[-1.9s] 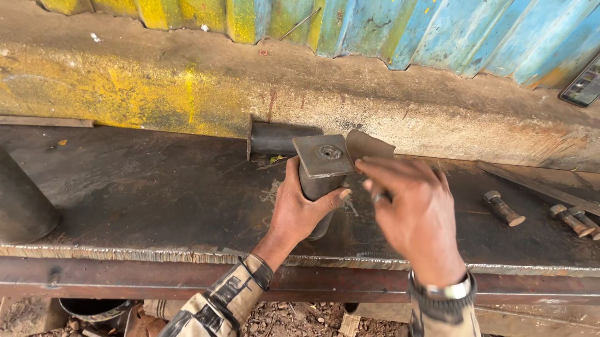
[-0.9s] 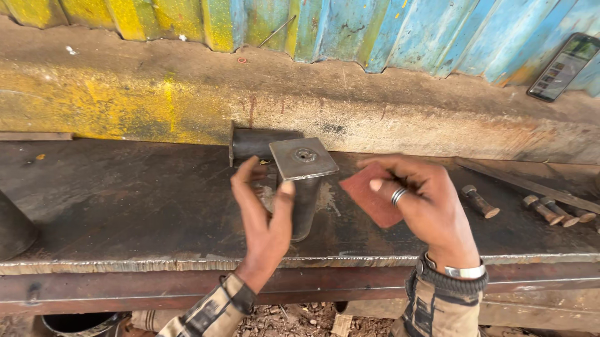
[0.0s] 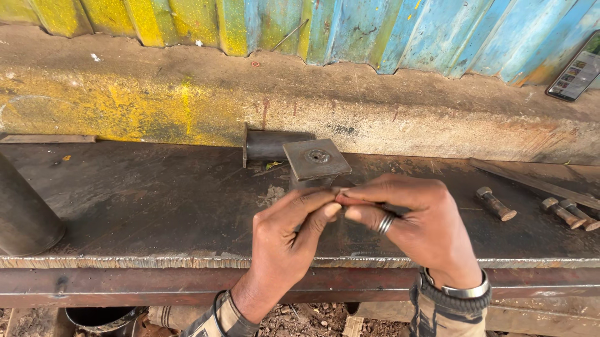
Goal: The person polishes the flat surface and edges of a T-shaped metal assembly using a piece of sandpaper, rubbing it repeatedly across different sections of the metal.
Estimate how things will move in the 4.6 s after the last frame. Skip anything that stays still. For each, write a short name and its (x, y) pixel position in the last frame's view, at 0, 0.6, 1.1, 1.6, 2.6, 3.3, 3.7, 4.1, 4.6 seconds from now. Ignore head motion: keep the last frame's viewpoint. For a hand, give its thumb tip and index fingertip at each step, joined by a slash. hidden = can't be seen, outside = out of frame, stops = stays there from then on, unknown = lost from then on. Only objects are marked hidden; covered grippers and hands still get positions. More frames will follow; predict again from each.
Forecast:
sandpaper piece: (347, 198) (384, 152) (377, 158) (376, 153) (379, 148) (370, 144) (378, 145) (377, 143) (370, 140)
left hand: (332, 208)/(335, 192) (345, 182)/(298, 121) (339, 172)/(300, 140) (339, 171)/(304, 141) stops
right hand: (353, 215)/(349, 192) (379, 184)/(353, 160) (378, 205)/(351, 184) (381, 182)/(354, 159) (371, 192)/(347, 164) (379, 183)/(348, 159) (378, 181)/(348, 166) stops

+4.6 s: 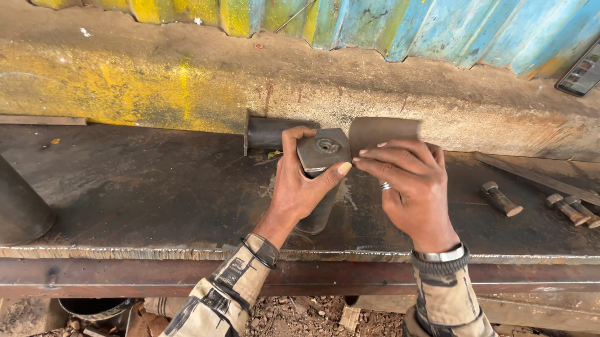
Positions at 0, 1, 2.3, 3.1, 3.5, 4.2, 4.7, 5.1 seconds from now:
sandpaper piece: (382, 132) (382, 134) (380, 138) (382, 134) (384, 131) (376, 132) (376, 132) (374, 141)
left hand: (349, 166)/(314, 134) (345, 167)/(314, 134) (341, 169)/(313, 133) (338, 167)/(312, 132) (336, 166)/(314, 128) (334, 167)/(297, 110) (327, 165)/(295, 111) (331, 166)/(289, 112)
right hand: (392, 176)/(360, 163) (393, 170)/(369, 162) (379, 181)/(352, 159) (331, 196)/(356, 141) (325, 211)/(361, 134) (317, 208)/(348, 145) (312, 207)/(349, 143) (314, 230)/(353, 149)

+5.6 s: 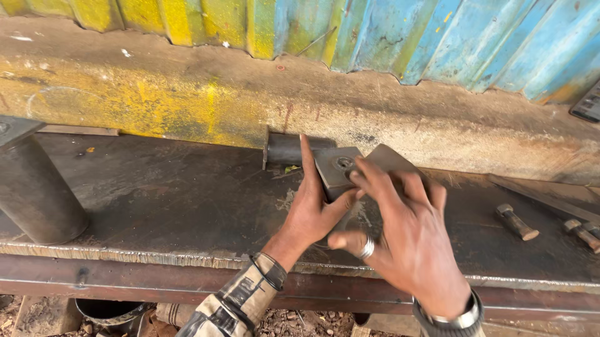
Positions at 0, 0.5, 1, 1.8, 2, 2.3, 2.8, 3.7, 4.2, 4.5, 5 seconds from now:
sandpaper piece: (391, 161) (396, 158) (399, 153) (397, 150) (396, 157) (391, 154) (395, 160) (383, 159) (384, 158) (390, 157) (382, 160)
right hand: (339, 243)/(369, 163) (329, 228)/(363, 161) (339, 218)/(369, 154) (335, 205)/(369, 153) (343, 231)/(372, 176) (340, 220)/(367, 166) (349, 233)/(374, 177) (377, 198)/(353, 179) (381, 190)/(364, 173) (385, 187)/(373, 172) (378, 193)/(365, 177)

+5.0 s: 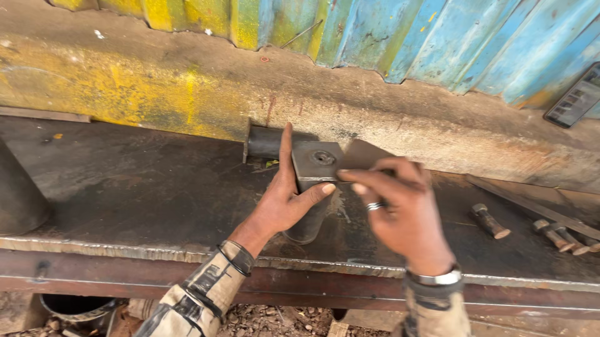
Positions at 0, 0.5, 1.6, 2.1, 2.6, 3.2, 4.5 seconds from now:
sandpaper piece: (364, 156) (355, 151) (326, 156) (324, 153) (359, 165) (393, 152) (366, 159)
left hand: (329, 186)/(283, 124) (329, 187)/(282, 124) (320, 187)/(283, 124) (326, 192)/(285, 126) (331, 192)/(282, 121) (216, 149)/(204, 122) (292, 162)/(298, 142)
right hand: (359, 189)/(346, 173) (326, 202)/(323, 174) (302, 227)/(315, 164) (288, 227)/(302, 169) (370, 195)/(351, 178) (401, 183)/(389, 158) (317, 219)/(332, 176)

